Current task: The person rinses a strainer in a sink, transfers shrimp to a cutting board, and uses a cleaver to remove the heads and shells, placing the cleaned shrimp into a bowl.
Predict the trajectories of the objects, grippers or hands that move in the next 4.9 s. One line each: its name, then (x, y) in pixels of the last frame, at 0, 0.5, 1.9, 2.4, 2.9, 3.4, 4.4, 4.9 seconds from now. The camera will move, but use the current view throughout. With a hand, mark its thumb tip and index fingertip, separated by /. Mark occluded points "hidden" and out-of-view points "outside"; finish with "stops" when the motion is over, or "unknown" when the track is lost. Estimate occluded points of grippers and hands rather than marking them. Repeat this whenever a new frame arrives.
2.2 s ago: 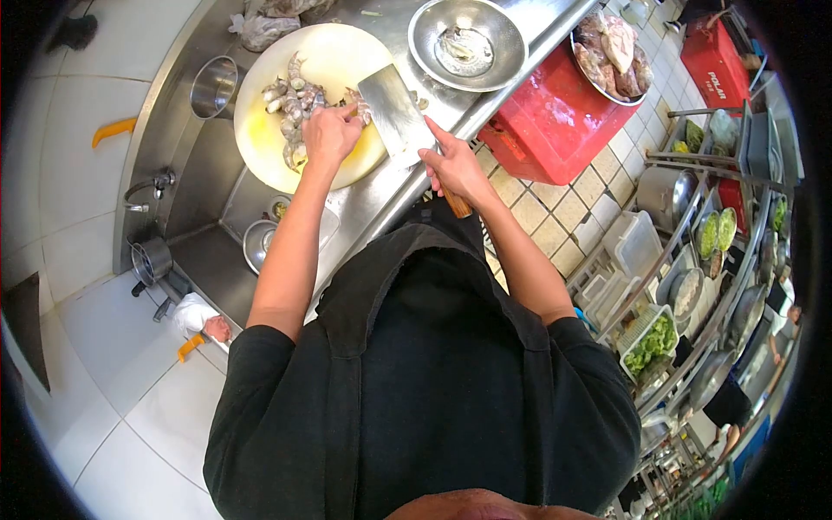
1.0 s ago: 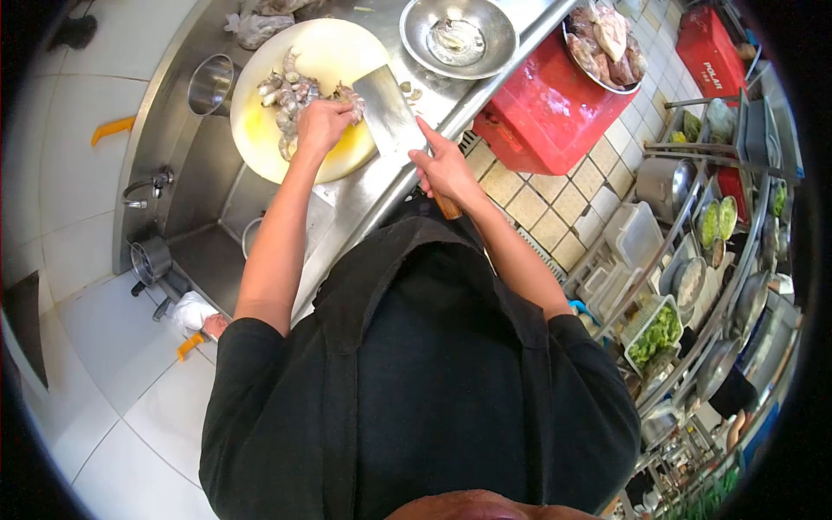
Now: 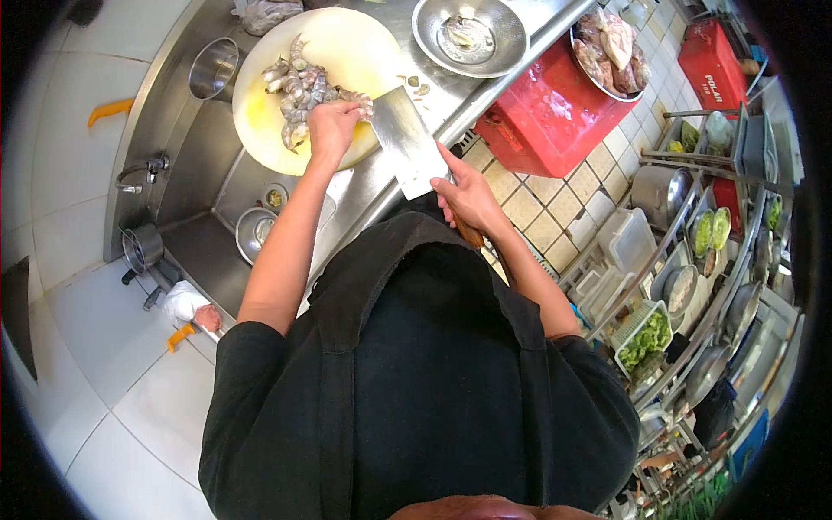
cleaver with wooden handle: (413, 151) (419, 157) (441, 146) (430, 144) (451, 100) (430, 128) (412, 123) (399, 106)
raw grey shrimp: (360, 104) (362, 104) (427, 38) hidden hidden hidden hidden hidden
left hand: (360, 111)/(355, 106) (366, 107)/(354, 112) (428, 55)/(417, 42) (314, 98)/(312, 95) (313, 95)/(309, 83) (370, 104)/(348, 80) (381, 106)/(376, 89) (374, 108)/(373, 88)
right hand: (433, 183)/(437, 144) (444, 192)/(443, 151) (460, 185)/(469, 146) (452, 187)/(459, 143) (468, 139)/(478, 98) (449, 169)/(458, 126) (446, 173)/(437, 127) (429, 154)/(420, 108)

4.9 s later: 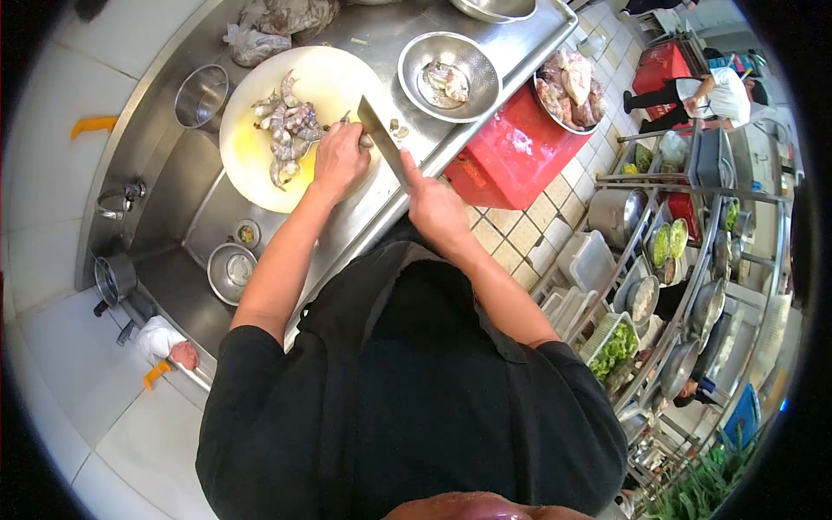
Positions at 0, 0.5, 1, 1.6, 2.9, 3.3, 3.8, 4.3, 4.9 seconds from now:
cleaver with wooden handle: (389, 149) (419, 153) (413, 166) (446, 156) (398, 136) (403, 158) (401, 155) (405, 170) (392, 163)
left hand: (362, 150)/(362, 130) (351, 147)/(345, 135) (354, 132)/(350, 128) (400, 164)/(395, 165) (359, 140)/(352, 132) (358, 141)/(352, 132) (355, 147)/(351, 136) stops
right hand: (415, 194)/(408, 152) (436, 194)/(446, 154) (430, 203)/(436, 163) (457, 194)/(469, 159) (411, 166)/(418, 136) (419, 188)/(423, 156) (418, 186)/(423, 154) (424, 200)/(427, 168) (403, 195)/(414, 161)

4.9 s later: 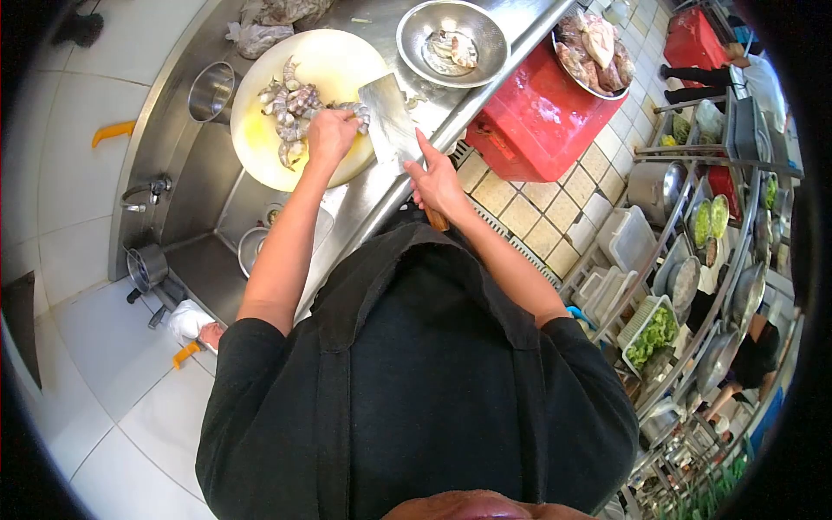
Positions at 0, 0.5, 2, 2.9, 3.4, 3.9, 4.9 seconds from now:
cleaver with wooden handle: (394, 134) (384, 121) (420, 146) (410, 153) (411, 149) (412, 151) (423, 145)
left hand: (359, 122)/(352, 114) (355, 123)/(348, 115) (358, 116)/(353, 111) (361, 119)/(354, 114) (358, 120)/(352, 115) (334, 119)/(331, 114) (291, 105)/(296, 98)
right hand: (406, 165)/(418, 130) (395, 152)/(406, 119) (441, 185)/(448, 145) (432, 186)/(435, 148) (433, 178)/(435, 134) (435, 183)/(439, 143) (446, 186)/(448, 143)

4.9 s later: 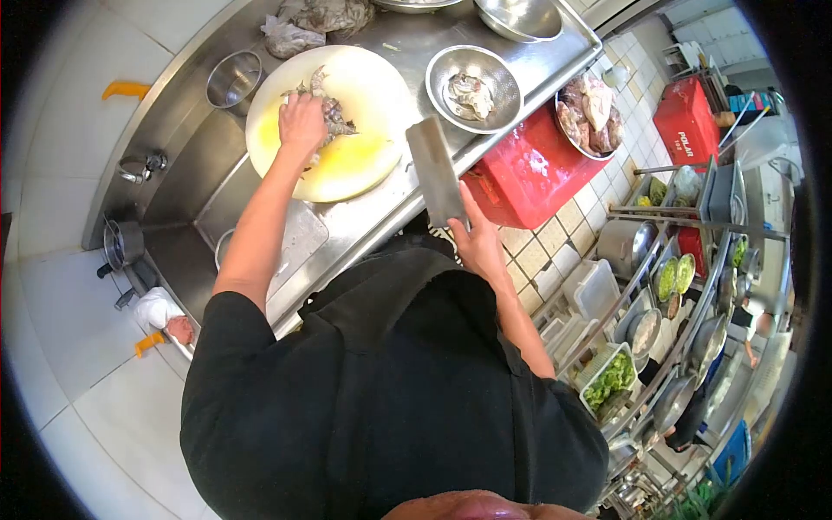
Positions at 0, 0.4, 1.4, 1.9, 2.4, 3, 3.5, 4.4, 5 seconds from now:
cleaver with wooden handle: (438, 179) (451, 163) (416, 170) (410, 168) (410, 168) (393, 149) (443, 142) (415, 149) (418, 171)
raw grey shrimp: hidden (350, 93) (380, 143) (379, 144) (381, 145) (382, 145) (379, 135) stops
left hand: (316, 114)/(320, 108) (348, 103)/(351, 95) (386, 151)/(381, 145) (382, 151)/(378, 142) (382, 152)/(381, 140) (380, 152)/(380, 143) (371, 148)/(372, 137) (373, 141)/(376, 131) (377, 142)/(376, 133)
right hand: (452, 220)/(462, 182) (462, 200)/(472, 165) (441, 214)/(438, 174) (438, 213)/(432, 173) (438, 215)/(432, 175) (423, 205)/(413, 159) (455, 190)/(467, 152) (423, 177)/(435, 150) (428, 200)/(437, 172)

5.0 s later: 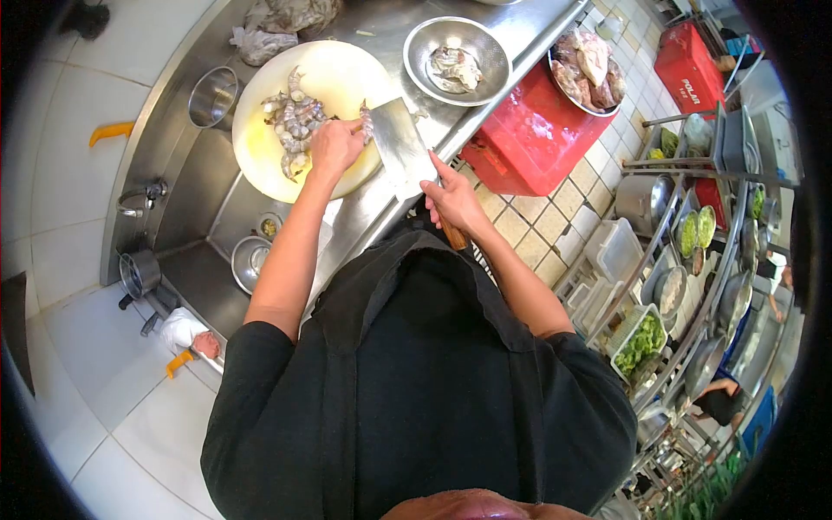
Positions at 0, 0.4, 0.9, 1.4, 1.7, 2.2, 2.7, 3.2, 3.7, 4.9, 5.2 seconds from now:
cleaver with wooden handle: (408, 156) (410, 168) (416, 192) (411, 175) (403, 165) (414, 174) (426, 176) (425, 176) (427, 172) (403, 150) (398, 152)
raw grey shrimp: (367, 125) (365, 128) (363, 136) (361, 134) (361, 136) (363, 134) (410, 82) hidden hidden hidden hidden
raw grey shrimp: hidden hidden hidden hidden hidden hidden (316, 128) (324, 124) (352, 135) (367, 135) (364, 134)
left hand: (363, 133)/(362, 124) (363, 136)/(359, 126) (360, 140)/(354, 133) (359, 143)/(355, 135) (359, 141)/(356, 134) (364, 138)/(356, 142) (415, 96)/(399, 82) (323, 125)/(325, 118) (338, 148)/(332, 138) (372, 143)/(369, 129) (371, 143)/(370, 129)
right hand: (422, 185)/(429, 154) (427, 197)/(432, 164) (444, 220)/(440, 184) (431, 205)/(436, 171) (420, 196)/(425, 160) (437, 207)/(441, 169) (445, 208)/(450, 172) (447, 208)/(450, 171) (447, 207)/(453, 170) (437, 191)/(425, 153) (441, 200)/(421, 159)

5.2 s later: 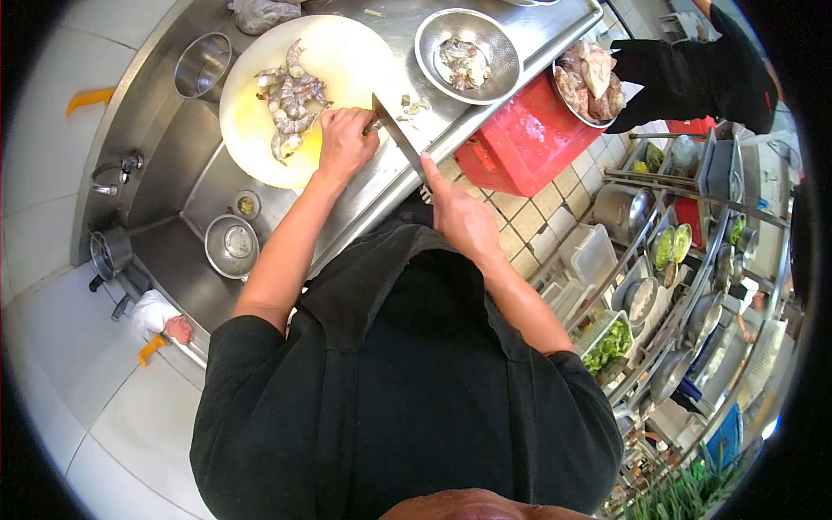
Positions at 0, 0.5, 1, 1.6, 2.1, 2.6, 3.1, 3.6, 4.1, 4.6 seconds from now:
cleaver with wooden handle: (404, 146) (434, 133) (421, 152) (406, 130) (403, 147) (403, 158) (406, 170) (419, 174) stops
raw grey shrimp: (372, 123) (356, 116) (369, 116) (374, 119) (372, 121) (370, 126) (368, 126) (364, 120) (360, 118) hidden
left hand: (373, 131)/(373, 116) (357, 130)/(357, 102) (354, 132)/(356, 122) (356, 124)/(359, 114) (360, 124)/(357, 114) (358, 130)/(352, 117) (359, 131)/(354, 118) (362, 130)/(348, 123) (354, 125)/(352, 120) (326, 94)/(317, 87)
right hand: (444, 200)/(428, 156) (453, 177)/(460, 136) (436, 187)/(446, 152) (417, 163)/(428, 130) (419, 181)/(427, 147) (419, 190)/(426, 156) (423, 204)/(428, 167) (440, 212)/(445, 175) stops

